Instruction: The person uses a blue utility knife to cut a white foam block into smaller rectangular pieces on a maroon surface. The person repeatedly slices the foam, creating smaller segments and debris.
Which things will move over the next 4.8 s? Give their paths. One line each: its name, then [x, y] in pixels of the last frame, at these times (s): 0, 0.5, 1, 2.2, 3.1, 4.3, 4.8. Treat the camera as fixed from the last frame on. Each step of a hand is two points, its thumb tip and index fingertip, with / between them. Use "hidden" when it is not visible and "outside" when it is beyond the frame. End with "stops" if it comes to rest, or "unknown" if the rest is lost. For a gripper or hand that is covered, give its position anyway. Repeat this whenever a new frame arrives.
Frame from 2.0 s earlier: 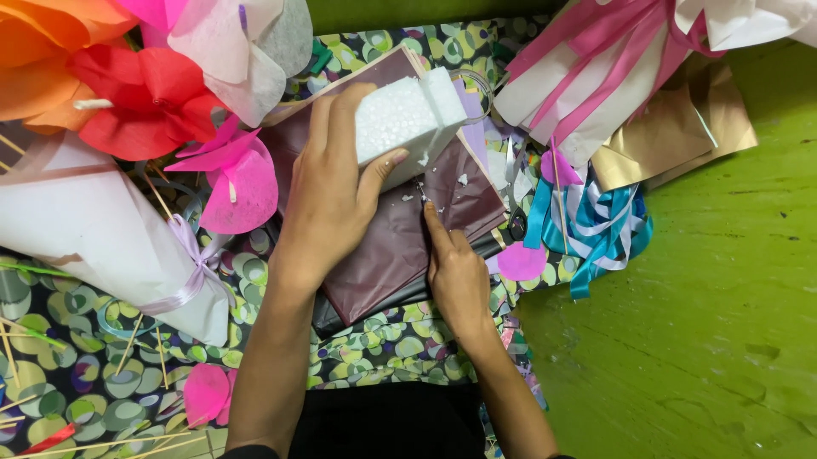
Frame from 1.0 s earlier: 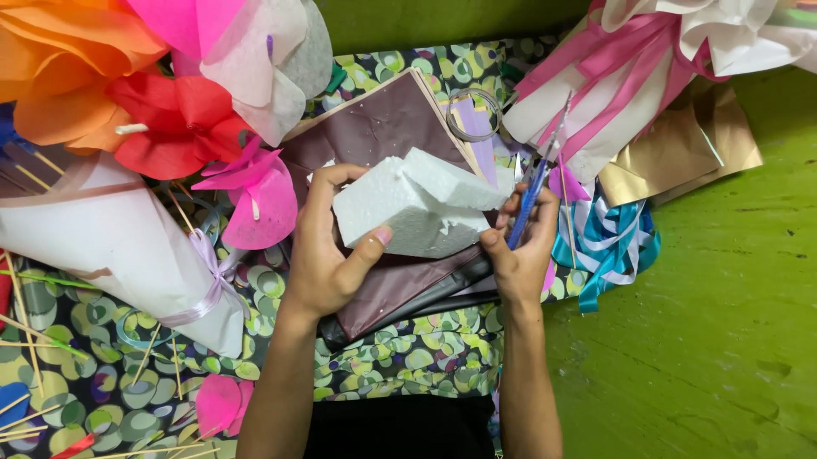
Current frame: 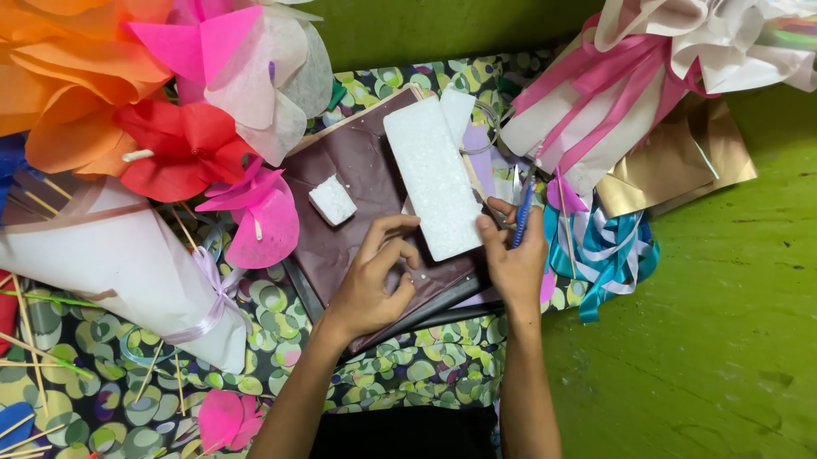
blue utility knife: [525, 208] [509, 215] [505, 211] [495, 220] [460, 261] [461, 275] [464, 278]
large white foam block: [434, 179] [420, 203] [399, 219] [402, 220] [400, 230] [415, 235] [417, 247]
left hand: [406, 275]/[412, 267] [420, 248]/[374, 197] [405, 260]/[350, 193] [414, 248]/[389, 206] [414, 251]/[396, 224] [432, 237]/[408, 230] [436, 250]/[412, 243]
right hand: [485, 216]/[510, 222] [454, 249]/[487, 241] [501, 235]/[478, 243] [486, 239]/[466, 222] [461, 289]/[465, 247] [464, 305]/[465, 266] [469, 313]/[470, 270]

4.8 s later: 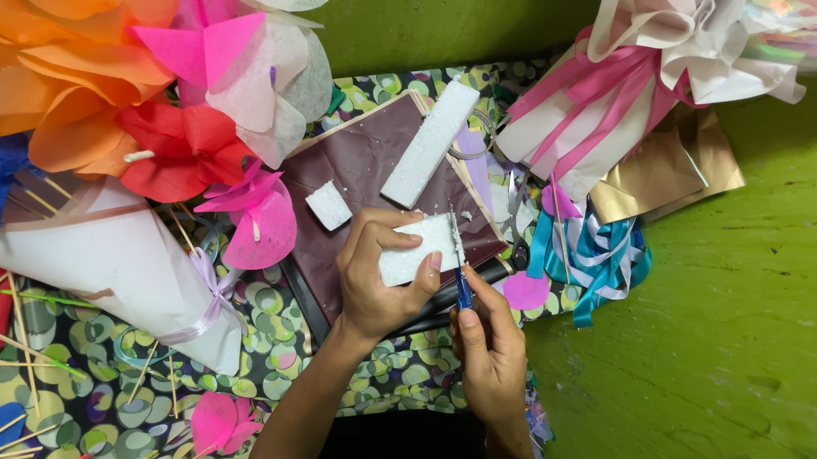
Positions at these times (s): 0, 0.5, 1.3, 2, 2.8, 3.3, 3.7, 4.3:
blue utility knife: [462, 280] [460, 277] [459, 253] [439, 268] [438, 258] [429, 271] [442, 266] [429, 271]
large white foam block: [416, 249] [418, 246] [400, 206] [404, 217] [402, 229] [395, 224] [400, 230] [388, 237]
left hand: [435, 252]/[412, 245] [431, 245]/[407, 239] [417, 220]/[397, 221] [417, 218]/[398, 218] [424, 227]/[400, 228] [407, 223]/[386, 221] [409, 232]/[390, 229] [385, 240]/[367, 237]
right hand: [467, 315]/[468, 272] [460, 307]/[461, 266] [458, 293]/[463, 258] [443, 294]/[442, 257] [440, 278]/[436, 243] [432, 289]/[430, 253] [447, 287]/[446, 249] [431, 288]/[429, 254]

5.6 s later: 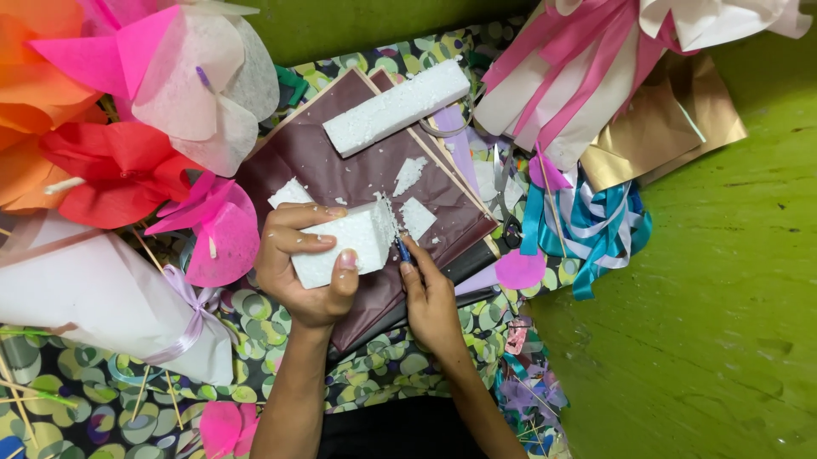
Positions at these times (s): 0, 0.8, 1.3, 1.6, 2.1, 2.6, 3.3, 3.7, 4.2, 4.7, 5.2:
blue utility knife: [403, 251] [422, 265] [491, 241] [510, 229] [532, 236] [551, 247] [545, 249] [556, 272] stops
large white foam block: [341, 245] [343, 227] [360, 216] stops
left hand: [349, 248]/[330, 248] [354, 227]/[336, 224] [384, 210]/[364, 199] [425, 247]/[425, 220] [528, 241]/[542, 204] [544, 238]/[555, 210] [536, 198]/[518, 193] [525, 211]/[535, 201] [562, 244]/[587, 210] [570, 223]/[575, 180] [550, 197]/[537, 196]
right hand: [407, 263]/[400, 233] [421, 284]/[425, 248] [480, 250]/[500, 217] [500, 246]/[529, 216] [526, 256]/[549, 227] [539, 263]/[563, 241] [541, 267]/[559, 247] [569, 263]/[561, 242] [579, 267]/[560, 243] [575, 271]/[557, 250] [575, 275]/[561, 254]

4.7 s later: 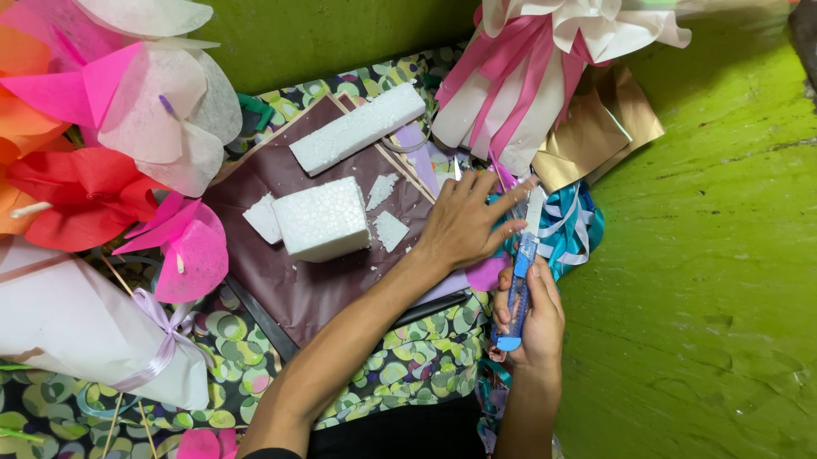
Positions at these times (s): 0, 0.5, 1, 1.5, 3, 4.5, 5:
blue utility knife: [522, 272] [524, 272] [527, 272] [521, 229] [566, 217] [539, 230] [463, 259]
large white foam block: [322, 219] [322, 219] [322, 219] [322, 219] [322, 219] [366, 212] [389, 214]
left hand: [525, 223]/[527, 183] [506, 201]/[494, 201] [509, 205]/[490, 213] [498, 235]/[520, 205] [503, 218]/[503, 210] [360, 240]/[329, 162] [354, 256]/[326, 228]
right hand: [535, 268]/[518, 249] [536, 271]/[522, 254] [538, 270]/[528, 252] [522, 225]/[509, 215] [526, 216]/[539, 240] [514, 226]/[512, 225] [469, 246]/[460, 237]

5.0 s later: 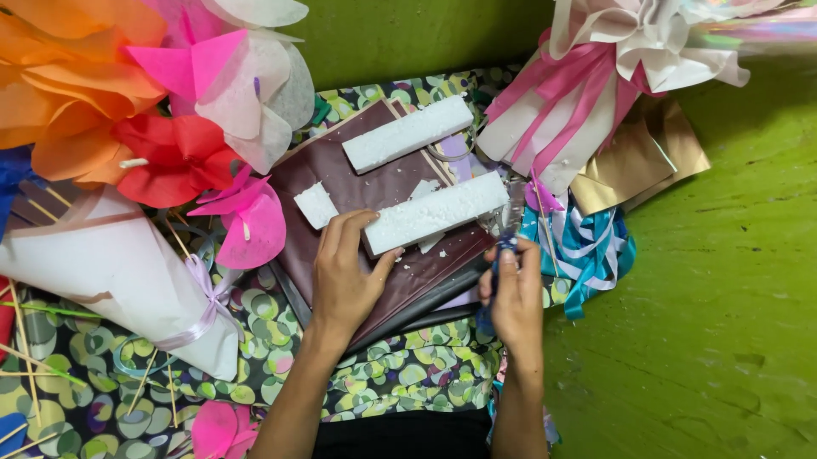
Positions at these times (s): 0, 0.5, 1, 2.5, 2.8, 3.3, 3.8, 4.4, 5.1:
blue utility knife: [499, 265] [413, 259] [394, 253] [382, 253] [387, 250] [391, 255] [392, 248] [398, 255] [406, 272]
large white foam block: [435, 213] [429, 214] [417, 207] [418, 207] [418, 207] [420, 209] [418, 199] [419, 202] [425, 209]
left hand: [397, 248]/[377, 217] [389, 246]/[375, 224] [380, 243]/[364, 222] [369, 250]/[358, 234] stops
right hand: [508, 252]/[498, 244] [412, 268]/[410, 235] [394, 271]/[387, 236] [391, 276]/[379, 242] [395, 274]/[384, 242] [399, 279]/[387, 247] [398, 272]/[387, 239] [414, 295]/[406, 245] [430, 318]/[409, 258]

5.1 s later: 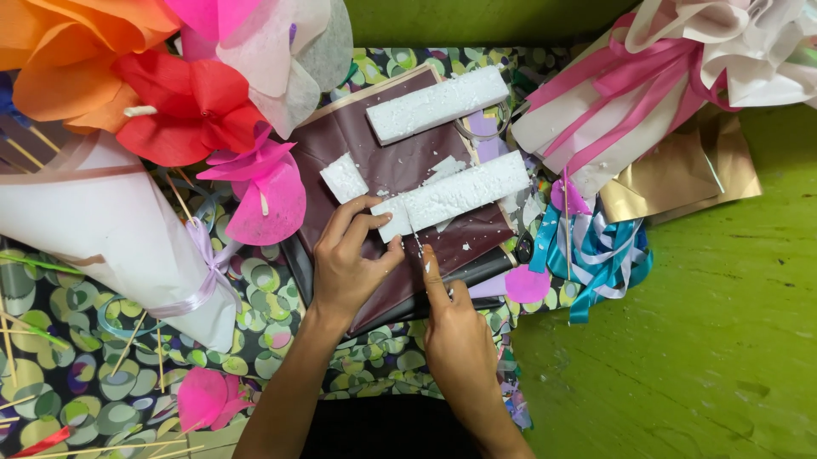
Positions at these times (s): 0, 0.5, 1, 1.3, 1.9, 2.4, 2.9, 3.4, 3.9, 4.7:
blue utility knife: [424, 261] [430, 262] [423, 254] [422, 253] [434, 271] [434, 246] [434, 251] [429, 244] stops
large white foam block: [449, 196] [454, 196] [449, 192] [451, 193] [461, 198] [459, 193] [459, 194] [460, 196] [464, 206] [468, 201]
left hand: [393, 231]/[384, 222] [392, 234]/[383, 222] [395, 228]/[387, 212] [395, 229]/[387, 210] [401, 231]/[393, 214] [402, 230]/[393, 215] [402, 231]/[393, 217] [404, 229]/[395, 217] [406, 235]/[399, 218] [418, 236]/[407, 200]
right hand: [443, 313]/[428, 248] [440, 301]/[431, 249] [434, 285]/[424, 243] [432, 286]/[422, 245] [444, 316]/[447, 271] [445, 288]/[446, 246] [443, 290]/[442, 246] [439, 283]/[437, 236] [439, 287]/[440, 242] [443, 281]/[439, 234]

